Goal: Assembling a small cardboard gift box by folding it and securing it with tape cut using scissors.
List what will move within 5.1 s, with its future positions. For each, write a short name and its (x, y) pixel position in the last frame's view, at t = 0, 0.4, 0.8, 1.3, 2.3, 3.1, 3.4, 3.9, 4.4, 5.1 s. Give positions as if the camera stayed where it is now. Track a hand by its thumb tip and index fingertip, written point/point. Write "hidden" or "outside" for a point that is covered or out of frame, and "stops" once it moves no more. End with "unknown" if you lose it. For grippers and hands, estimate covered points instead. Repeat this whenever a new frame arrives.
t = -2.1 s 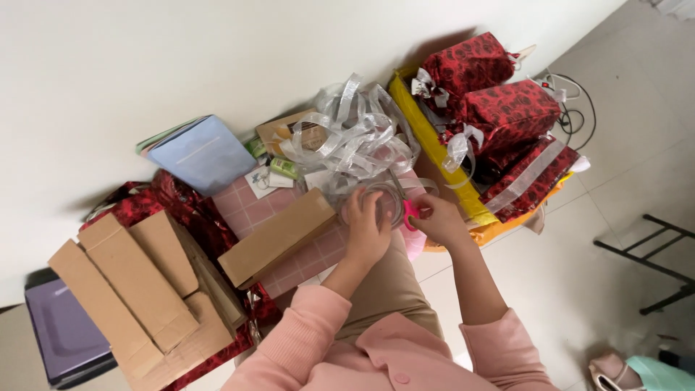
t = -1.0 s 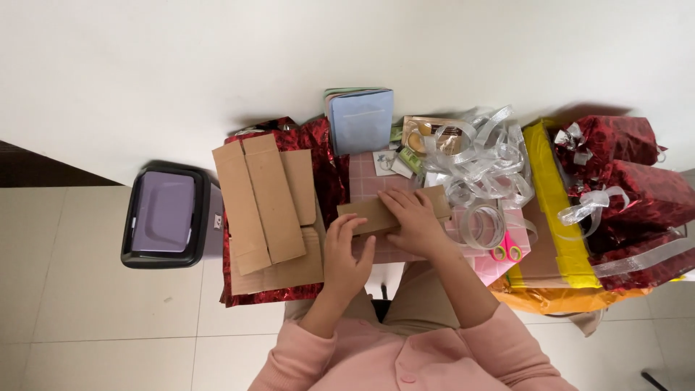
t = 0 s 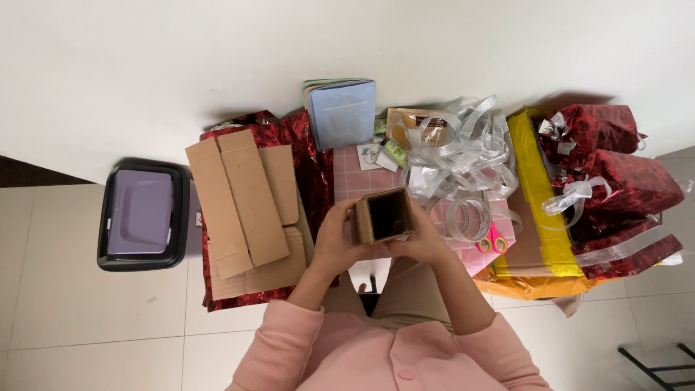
small green cosmetic tube: (394, 153) (394, 153) (394, 153) (394, 153) (396, 148) (394, 142) (392, 157) (395, 165) (403, 189) (414, 187)
left hand: (383, 247)/(361, 200) (386, 239)/(360, 193) (357, 228)/(341, 173) (360, 125)/(383, 132) (389, 128)/(377, 134) (372, 172)/(373, 156) (381, 195)/(375, 173) (391, 206)/(380, 184) (401, 215)/(393, 187) (394, 218)/(390, 191)
right hand: (390, 246)/(389, 204) (389, 236)/(387, 196) (398, 231)/(395, 194) (430, 164)/(409, 155) (398, 150)/(396, 131) (404, 169)/(422, 130) (394, 182)/(420, 138) (388, 191)/(420, 143) (400, 172)/(394, 161) (414, 182)/(417, 167)

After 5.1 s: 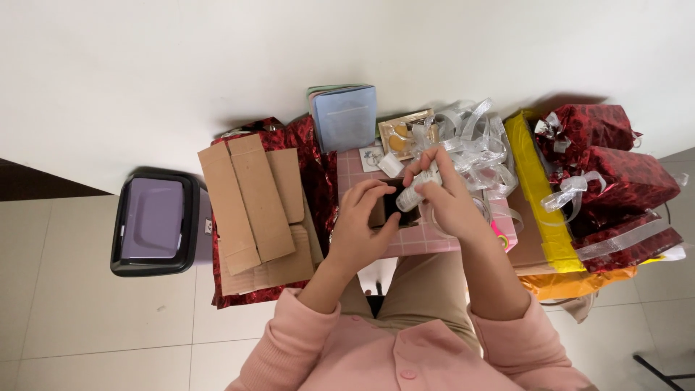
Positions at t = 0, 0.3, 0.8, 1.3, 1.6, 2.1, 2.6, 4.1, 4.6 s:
small brown cardboard box: (393, 211) (389, 215) (388, 220) (390, 224) (388, 226) (387, 226) (387, 220) (393, 218) (393, 218)
small green cosmetic tube: (418, 189) (396, 198) (391, 213) (387, 214) (385, 212) hidden hidden hidden hidden
left hand: (400, 218)/(396, 192) (387, 216)/(388, 190) (388, 239)/(384, 197) (385, 240)/(384, 201) (386, 240)/(384, 203) (385, 240)/(385, 204) (385, 235)/(375, 184) (346, 172)/(345, 158) (373, 143)/(372, 150)
right hand: (418, 182)/(420, 169) (404, 207)/(404, 195) (404, 211)/(401, 207) (399, 217)/(397, 213) (398, 219)/(397, 215) (398, 220)/(397, 216) (397, 217)/(396, 186) (447, 193)/(433, 179) (392, 183)/(393, 164)

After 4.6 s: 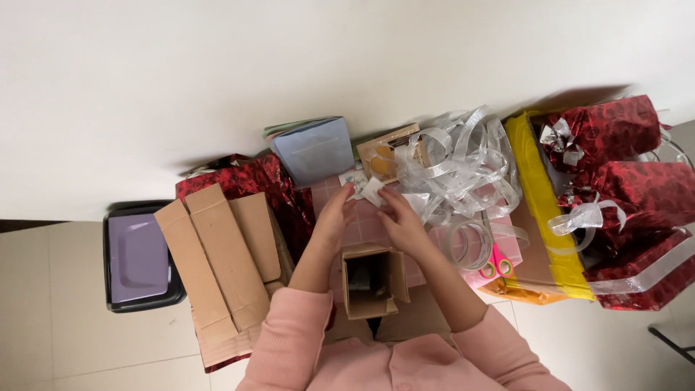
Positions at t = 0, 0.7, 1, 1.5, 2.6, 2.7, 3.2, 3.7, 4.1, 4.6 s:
small brown cardboard box: (371, 282) (371, 282) (371, 282) (371, 282) (371, 282) (371, 282) (371, 282) (371, 282) (369, 289) (360, 293)
white thank-you card with pink decoration: (374, 191) (376, 186) (380, 200) (385, 238) (374, 290) (373, 288) (379, 277) (379, 271) (376, 281) (373, 286)
left hand: (348, 183)/(351, 182) (345, 184)/(356, 180) (339, 206)/(346, 190) (357, 265)/(357, 240) (356, 284)/(364, 269) (356, 282)/(362, 265) (364, 286)/(358, 252) (357, 295)/(347, 258) (388, 334)/(364, 261) (384, 321)/(356, 259)
right hand: (377, 216)/(377, 194) (381, 197)/(373, 187) (395, 201)/(388, 192) (403, 238)/(401, 213) (385, 286)/(402, 257) (384, 286)/(401, 254) (390, 279)/(408, 247) (402, 270)/(407, 246) (397, 279)/(396, 259) (392, 285)/(394, 265)

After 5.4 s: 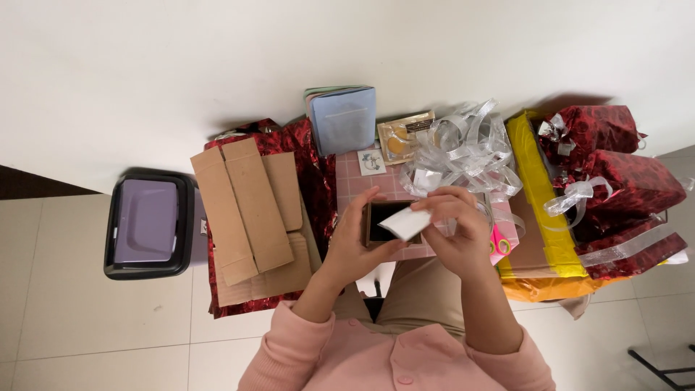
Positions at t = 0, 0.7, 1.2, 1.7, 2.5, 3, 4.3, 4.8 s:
small brown cardboard box: (384, 224) (389, 222) (399, 234) (399, 234) (399, 234) (399, 234) (389, 226) (386, 228)
white thank-you card with pink decoration: (405, 223) (406, 219) (415, 209) (400, 210) (406, 213) (400, 209) (385, 221) (387, 226)
left hand: (408, 245)/(377, 188) (397, 229)/(384, 198) (396, 222)/(396, 222) (392, 203)/(382, 229) (398, 203)/(393, 229) (387, 197)/(383, 220) (367, 212)/(378, 197) (354, 218)/(370, 201)
right hand: (417, 216)/(426, 221) (416, 220)/(423, 224) (428, 213)/(433, 204) (416, 218)/(416, 210) (418, 229)/(420, 211) (412, 223)/(413, 206) (406, 218)/(408, 210) (400, 221)/(399, 213)

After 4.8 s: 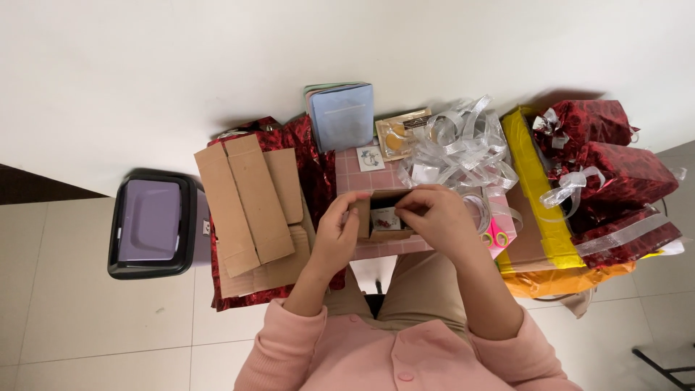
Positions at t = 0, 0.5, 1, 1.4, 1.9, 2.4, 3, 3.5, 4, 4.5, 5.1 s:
left hand: (353, 211)/(368, 195) (353, 212)/(370, 196) (349, 209)/(363, 191) (374, 226)/(361, 186) (377, 221)/(371, 190) (381, 216)/(374, 187) (387, 221)/(381, 196) (404, 226)/(389, 190) (349, 222)/(389, 179) (371, 203)/(378, 177) (378, 209)/(376, 184)
right hand: (398, 216)/(398, 208) (401, 213)/(401, 206) (408, 196)/(403, 188) (395, 231)/(409, 173) (386, 234)/(417, 169) (380, 223)/(410, 174) (377, 232)/(390, 202) (383, 235)/(401, 223) (386, 244)/(400, 240) (383, 254)/(391, 253) (388, 247)/(391, 241)

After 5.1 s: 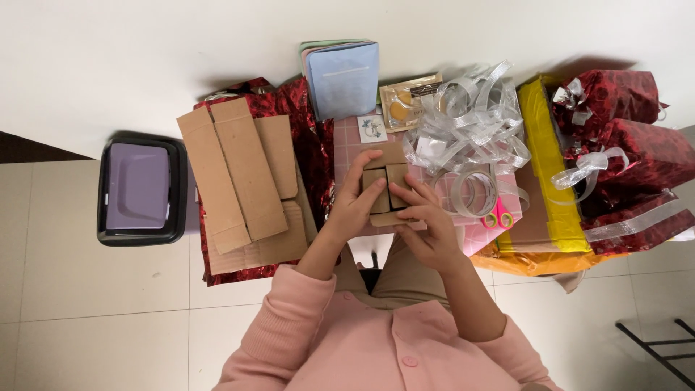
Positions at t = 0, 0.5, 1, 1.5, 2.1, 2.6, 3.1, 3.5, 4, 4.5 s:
left hand: (384, 183)/(383, 154) (367, 176)/(385, 160) (394, 202)/(389, 183) (384, 191)/(386, 186) (387, 192)/(384, 190) (385, 188)/(382, 187) (389, 186)/(383, 182) (389, 202)/(396, 183) (398, 201)/(398, 184) (395, 200)/(395, 184)
right hand: (393, 225)/(396, 218) (392, 200)/(404, 185) (394, 196)/(414, 167) (394, 198)/(407, 171) (404, 193)/(410, 175) (407, 180)/(406, 177) (405, 169)/(411, 159) (397, 156)/(402, 153) (394, 154)/(408, 152) (405, 172)/(396, 151)

